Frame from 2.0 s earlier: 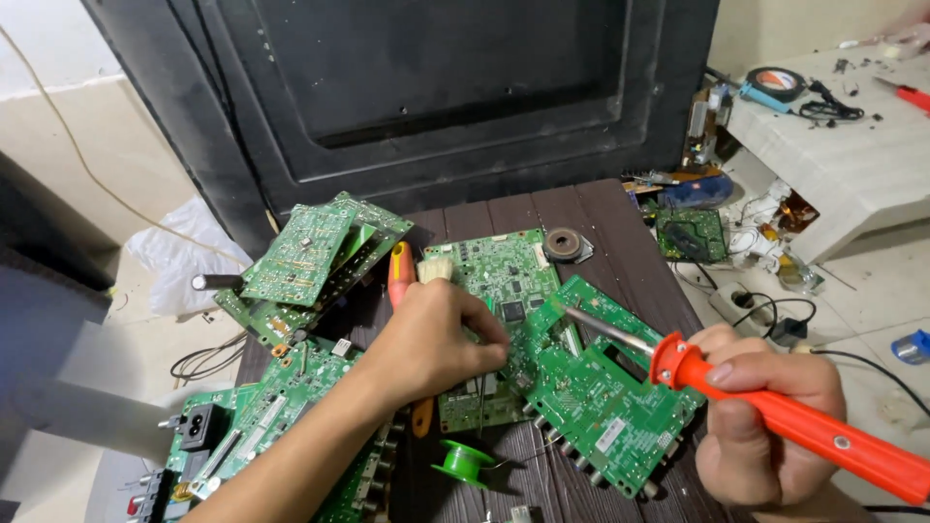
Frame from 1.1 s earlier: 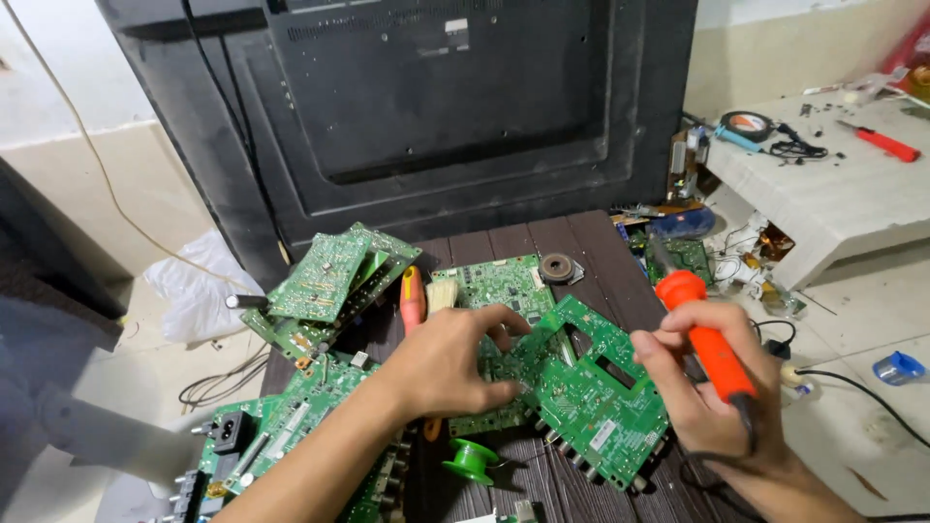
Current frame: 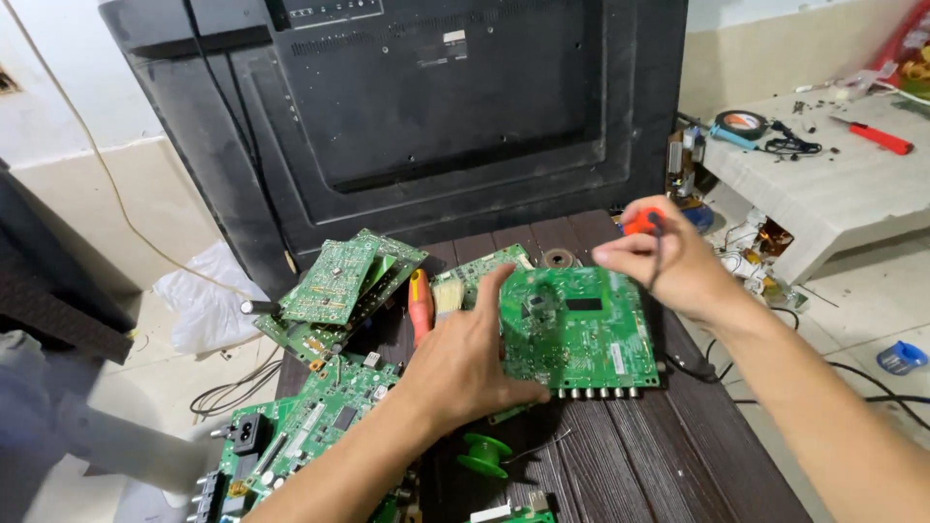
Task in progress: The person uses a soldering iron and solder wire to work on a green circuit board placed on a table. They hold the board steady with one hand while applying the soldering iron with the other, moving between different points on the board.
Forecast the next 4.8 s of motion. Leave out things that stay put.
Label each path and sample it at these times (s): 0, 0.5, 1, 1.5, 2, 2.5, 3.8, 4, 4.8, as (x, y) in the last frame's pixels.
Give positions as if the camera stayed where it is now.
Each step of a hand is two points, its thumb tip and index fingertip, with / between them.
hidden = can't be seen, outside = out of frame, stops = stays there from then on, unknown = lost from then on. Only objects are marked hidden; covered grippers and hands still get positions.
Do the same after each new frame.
orange soldering iron: (644, 222) (665, 251) (659, 328) (638, 346) (701, 325) (669, 325) (737, 331) (723, 356) (718, 363)
green circuit board with cutouts and a row of jacks: (577, 331) (590, 335) (581, 337) (574, 339) (593, 338) (589, 339) (594, 355) stops
pale green circuit board with white connectors: (472, 288) (493, 285) stops
left hand: (544, 401)/(509, 265) (542, 420)/(544, 338) (538, 373)/(537, 366) (540, 353)/(532, 349) (539, 349)/(535, 346) (542, 351)/(538, 348) (559, 371)/(552, 365) stops
right hand: (595, 260)/(613, 231) (616, 284)/(637, 266) (617, 398)/(636, 360) (600, 407)/(625, 392) (710, 355)/(679, 324) (617, 408)/(645, 335) (780, 321)/(741, 334) (747, 339)/(713, 363) (737, 350)/(715, 374)

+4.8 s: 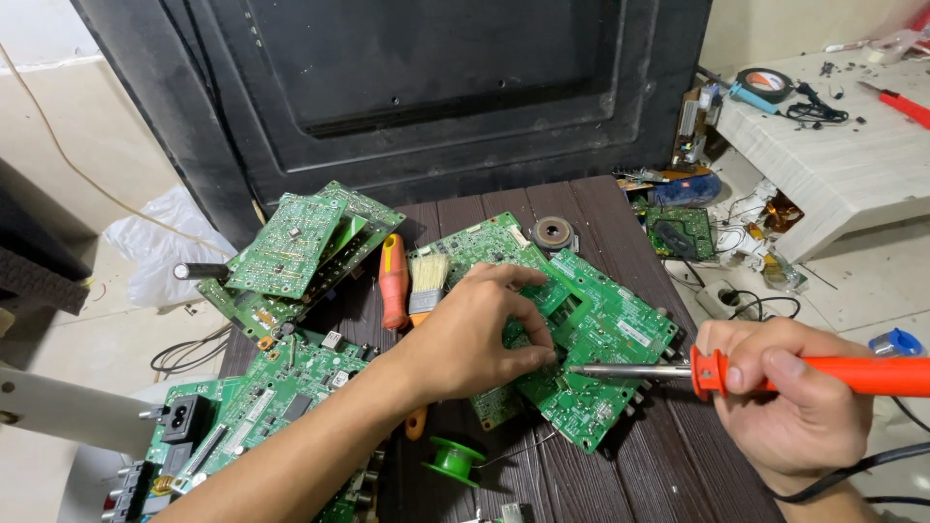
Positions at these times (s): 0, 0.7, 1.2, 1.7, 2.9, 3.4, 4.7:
orange soldering iron: (748, 373) (734, 374) (730, 374) (730, 373) (722, 379) (713, 395) (707, 418)
right hand: (777, 361)/(741, 384) (763, 362)/(726, 386) (764, 364)/(726, 384) (768, 365)/(731, 381) (762, 376)/(723, 398) (746, 410)/(713, 421) (739, 436)/(711, 447)

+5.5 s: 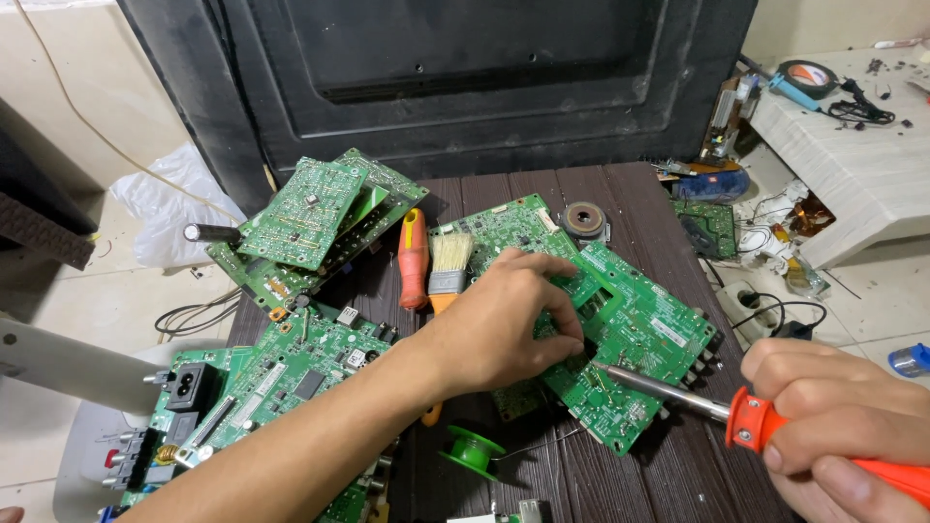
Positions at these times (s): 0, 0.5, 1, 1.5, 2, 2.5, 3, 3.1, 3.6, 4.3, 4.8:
right hand: (821, 464)/(771, 465) (829, 460)/(776, 463) (825, 459)/(777, 465) (830, 463)/(777, 465) (823, 455)/(773, 467) (812, 459)/(771, 472) (762, 448)/(784, 470) (762, 450)/(784, 469) (779, 447)/(773, 469) (814, 453)/(767, 468) (759, 456)/(781, 471)

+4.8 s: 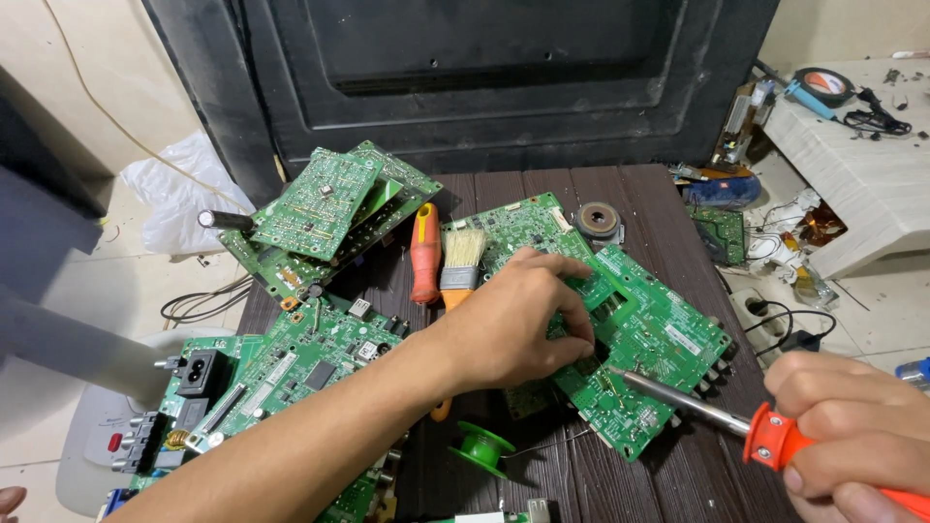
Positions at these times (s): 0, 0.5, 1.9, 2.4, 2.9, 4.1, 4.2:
orange soldering iron: (786, 443) (781, 442) (796, 441) (783, 427) (773, 416) (806, 413) (809, 413)
green circuit board with cutouts and a row of jacks: (639, 349) (638, 347) (641, 349) (650, 327) (651, 330) (646, 352) (647, 355)
right hand: (775, 463)/(797, 479) (776, 455)/(791, 475) (841, 480)/(799, 479) unknown

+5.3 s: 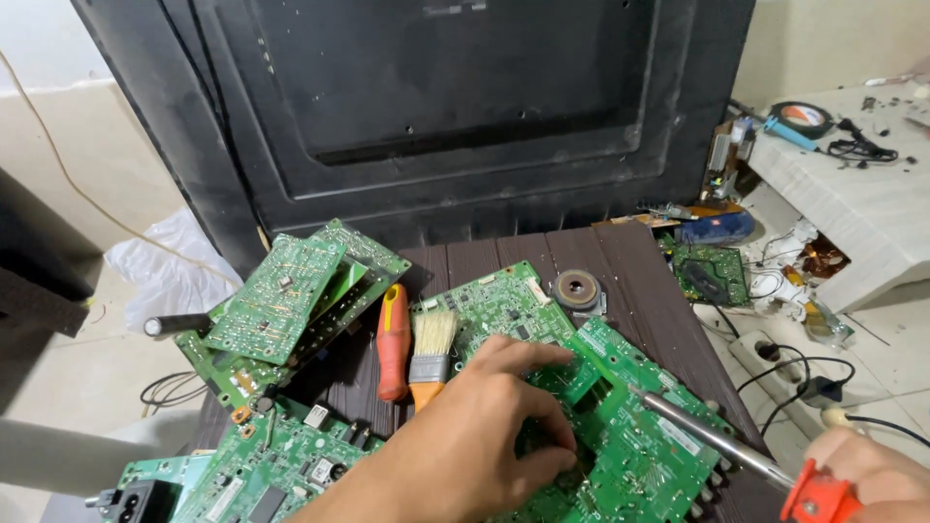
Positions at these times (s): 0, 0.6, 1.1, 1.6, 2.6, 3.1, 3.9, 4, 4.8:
orange soldering iron: (818, 497) (816, 504) (830, 508) (855, 507) outside outside (756, 374) (754, 370) (733, 370)
green circuit board with cutouts and a row of jacks: (632, 433) (631, 430) (630, 456) (634, 463) (699, 509) (699, 515) (616, 453) (616, 446) (624, 447)
left hand: (566, 462)/(564, 460) (568, 456)/(566, 453) (573, 466)/(570, 458) (583, 466)/(576, 450) outside/(618, 452) outside/(600, 442) outside/(550, 406) outside/(556, 431) (605, 482)/(596, 452)
right hand: outside outside outside (886, 522)/(823, 489) outside outside (701, 409)/(712, 363) (699, 398)/(709, 361) (686, 393)/(693, 361)

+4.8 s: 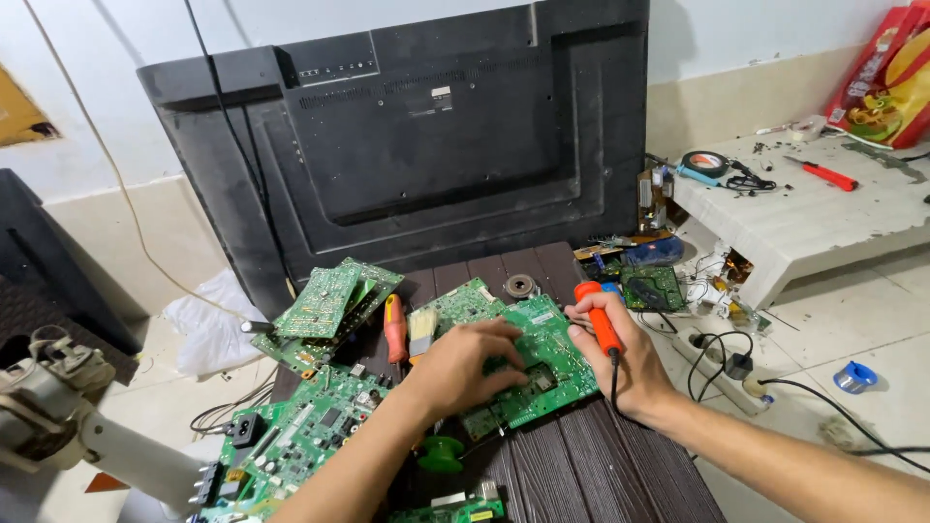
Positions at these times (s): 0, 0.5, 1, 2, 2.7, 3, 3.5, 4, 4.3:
orange soldering iron: (596, 311) (597, 311) (593, 310) (592, 310) (585, 304) (586, 302) (605, 323) (657, 358) (682, 355)
left hand: (524, 380)/(520, 367) (532, 374)/(531, 369) (527, 377)/(524, 373) (523, 375)/(524, 371) (525, 371)/(525, 369) (530, 365)/(526, 370) (527, 353)/(526, 355) (518, 349)/(517, 360) (523, 345)/(522, 346)
right hand: (571, 327)/(576, 311) (577, 323)/(577, 311) (574, 321)/(576, 308) (577, 322)/(573, 305) (565, 328)/(567, 303) (574, 333)/(569, 309) (597, 335)/(590, 328) (668, 356)/(641, 355) (678, 346)/(663, 356)

